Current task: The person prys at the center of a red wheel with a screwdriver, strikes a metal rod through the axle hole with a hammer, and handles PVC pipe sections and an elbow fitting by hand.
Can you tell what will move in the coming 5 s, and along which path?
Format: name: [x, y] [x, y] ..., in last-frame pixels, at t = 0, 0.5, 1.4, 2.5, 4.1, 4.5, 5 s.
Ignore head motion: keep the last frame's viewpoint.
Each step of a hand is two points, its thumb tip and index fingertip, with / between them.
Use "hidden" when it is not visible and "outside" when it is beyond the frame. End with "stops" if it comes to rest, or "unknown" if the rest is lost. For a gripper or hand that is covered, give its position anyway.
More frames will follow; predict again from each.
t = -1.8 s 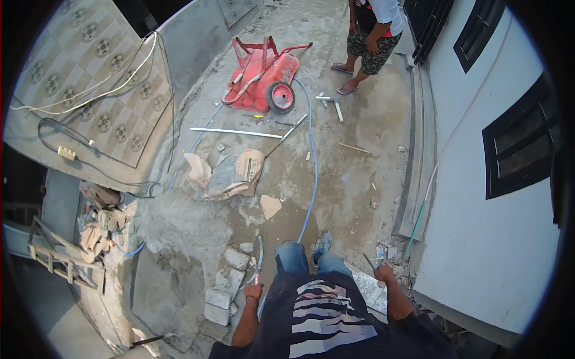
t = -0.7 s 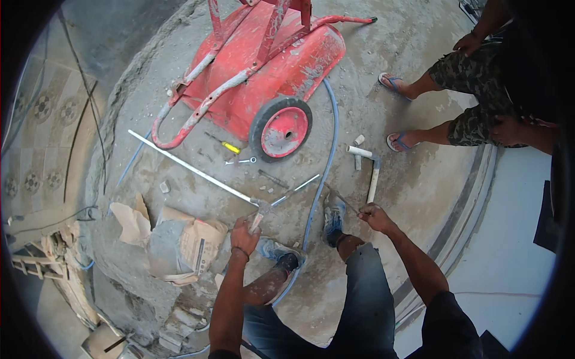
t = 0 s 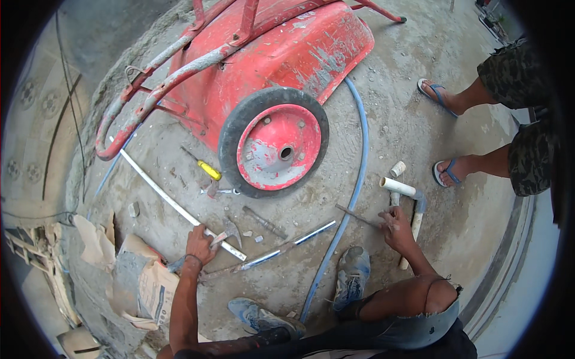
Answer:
red wheel with black tire: [274, 142] [268, 141] [332, 220] [315, 241] [298, 212] stops
metal chisel rod: [361, 218] [345, 211] hidden [395, 241] [325, 206] [325, 217] [324, 219]
left hand: [216, 246]/[210, 240] [247, 142]/[222, 119] [322, 271]/[336, 248] [306, 279]/[314, 269] [267, 246]/[281, 238] [269, 247]/[282, 240] [271, 249]/[285, 242]
right hand: [380, 227]/[379, 217] [332, 213]/[332, 201] [366, 245]/[368, 233] [396, 244]/[400, 240] [323, 213]/[324, 201] [326, 222]/[323, 208] [328, 228]/[323, 210]

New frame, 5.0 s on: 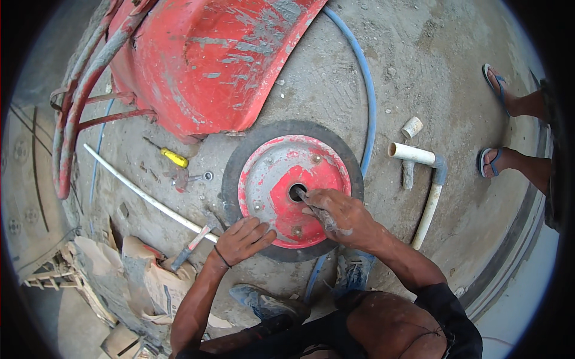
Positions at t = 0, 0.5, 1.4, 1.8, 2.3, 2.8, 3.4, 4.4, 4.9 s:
red wheel with black tire: [293, 190] [294, 190] [294, 197] [286, 159] [254, 138] [258, 126] [249, 132] stops
metal chisel rod: [316, 209] [318, 210] [397, 184] [439, 240] [393, 224] [375, 212] [326, 204] stops
left hand: [259, 240]/[273, 233] [262, 239]/[276, 233] [261, 248]/[280, 237] [232, 173]/[241, 136] [186, 130]/[189, 136] [207, 128]/[184, 98] [283, 165]/[269, 130] [285, 183]/[277, 160] [292, 176]/[280, 146]
right hand: [323, 217]/[312, 200] [324, 218]/[312, 202] [398, 192]/[405, 178] [437, 236]/[442, 234] [390, 228]/[399, 224] [369, 218]/[377, 212] [334, 217]/[333, 202] [334, 216]/[334, 197] [333, 216]/[333, 197]

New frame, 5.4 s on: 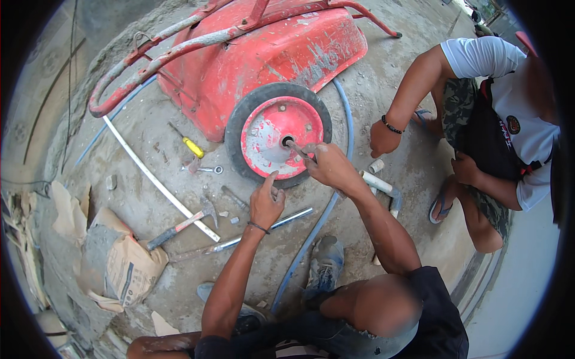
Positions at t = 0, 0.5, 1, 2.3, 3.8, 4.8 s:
red wheel with black tire: [279, 135] [279, 135] [279, 135] [282, 135] [307, 166] [330, 226]
metal chisel rod: [303, 153] [298, 155] [306, 167] [326, 193] [317, 186] hidden
left hand: [280, 191]/[277, 170] [275, 199]/[271, 178] [289, 182]/[284, 165] [262, 139]/[242, 111] [303, 188]/[280, 167] [338, 265]/[348, 257]
right hand: [307, 160]/[305, 151] [305, 161]/[302, 157] [310, 180]/[310, 171] [330, 205]/[331, 195] [317, 188]/[315, 188] [343, 263]/[341, 261]

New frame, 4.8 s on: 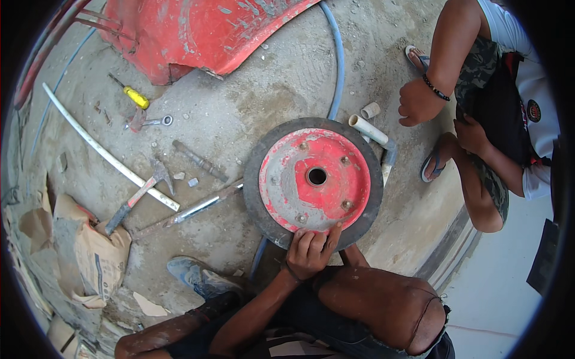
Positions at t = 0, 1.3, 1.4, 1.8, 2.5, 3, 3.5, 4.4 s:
red wheel with black tire: [314, 183] [306, 181] [305, 181] [293, 180] [290, 181] [291, 180] [289, 184] [292, 185]
metal chisel rod: hidden hidden hidden [339, 230] [341, 228] [339, 228] [342, 225] [363, 225]
left hand: [324, 235]/[337, 226] [312, 233]/[328, 221] [306, 234]/[322, 223] [288, 234]/[302, 226] [287, 235]/[300, 228] [287, 234]/[301, 227] [285, 236]/[301, 229] [292, 240]/[305, 232]
right hand: [327, 225]/[325, 221] [330, 218]/[326, 213] [330, 214]/[326, 208] [344, 216]/[336, 212] [343, 217]/[335, 212] [343, 215]/[335, 210] [341, 218]/[336, 215] [364, 234]/[366, 234]

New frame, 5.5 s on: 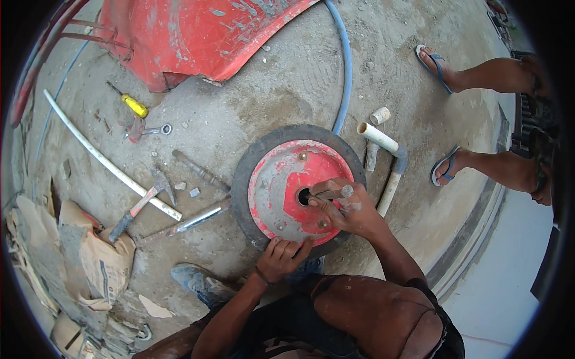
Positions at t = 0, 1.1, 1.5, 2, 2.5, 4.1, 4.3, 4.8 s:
red wheel with black tire: [299, 191] [294, 198] [291, 202] [290, 199] [299, 191] stops
claw hammer: [141, 205] [141, 205] [141, 205] [141, 205] [141, 205] [413, 205] [400, 206] [377, 212]
metal chisel rod: [329, 194] [337, 220] [320, 221] [318, 223] [327, 213] [313, 200] [310, 197] [284, 191]
left hand: [296, 248]/[311, 239] [295, 250]/[307, 244] [295, 253]/[305, 247] [294, 251]/[305, 245] [331, 226]/[321, 199] [321, 202]/[324, 189] [311, 198]/[312, 187] [286, 195]/[274, 180]
right hand: [316, 202]/[316, 192] [326, 230]/[324, 209] [319, 227]/[312, 205] [317, 230]/[311, 206] [320, 217]/[316, 204] [407, 241]/[412, 206] [393, 233]/[396, 210] [376, 232]/[374, 218]

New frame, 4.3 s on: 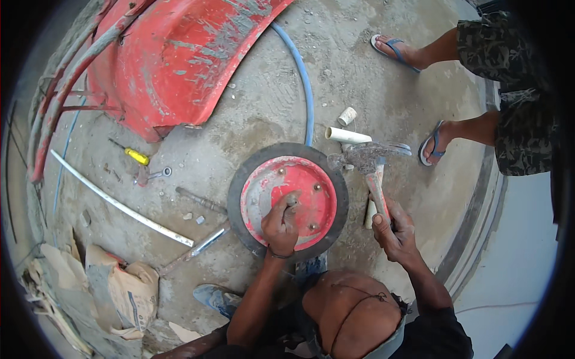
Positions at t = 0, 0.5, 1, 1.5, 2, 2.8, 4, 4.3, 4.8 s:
red wheel with black tire: [287, 203] [287, 203] [286, 203] [285, 194] [250, 114] [199, 83] [203, 79] stops
claw hammer: [377, 193] [360, 208] [364, 208] [376, 200] [372, 184] [328, 179] [328, 159] [329, 100] [341, 99]
metal chisel rod: [292, 205] [261, 203] [283, 234] [300, 257] [220, 84] [171, 68] [212, 43] [221, 41] [218, 39]
left hand: [293, 205]/[292, 196] [261, 205]/[253, 196] [285, 258]/[285, 246] [280, 254]/[279, 247] [237, 128]/[231, 84] [172, 71]/[155, 66] [228, 21]/[213, 40] [240, 24]/[225, 42] [225, 14]/[238, 26]
right hand: [372, 219]/[373, 198] [362, 223]/[360, 210] [362, 219]/[359, 210] [375, 215]/[372, 205] [374, 201]/[368, 190] [331, 198]/[332, 185] [334, 176]/[332, 161] [338, 118]/[335, 97] [352, 119]/[347, 93]

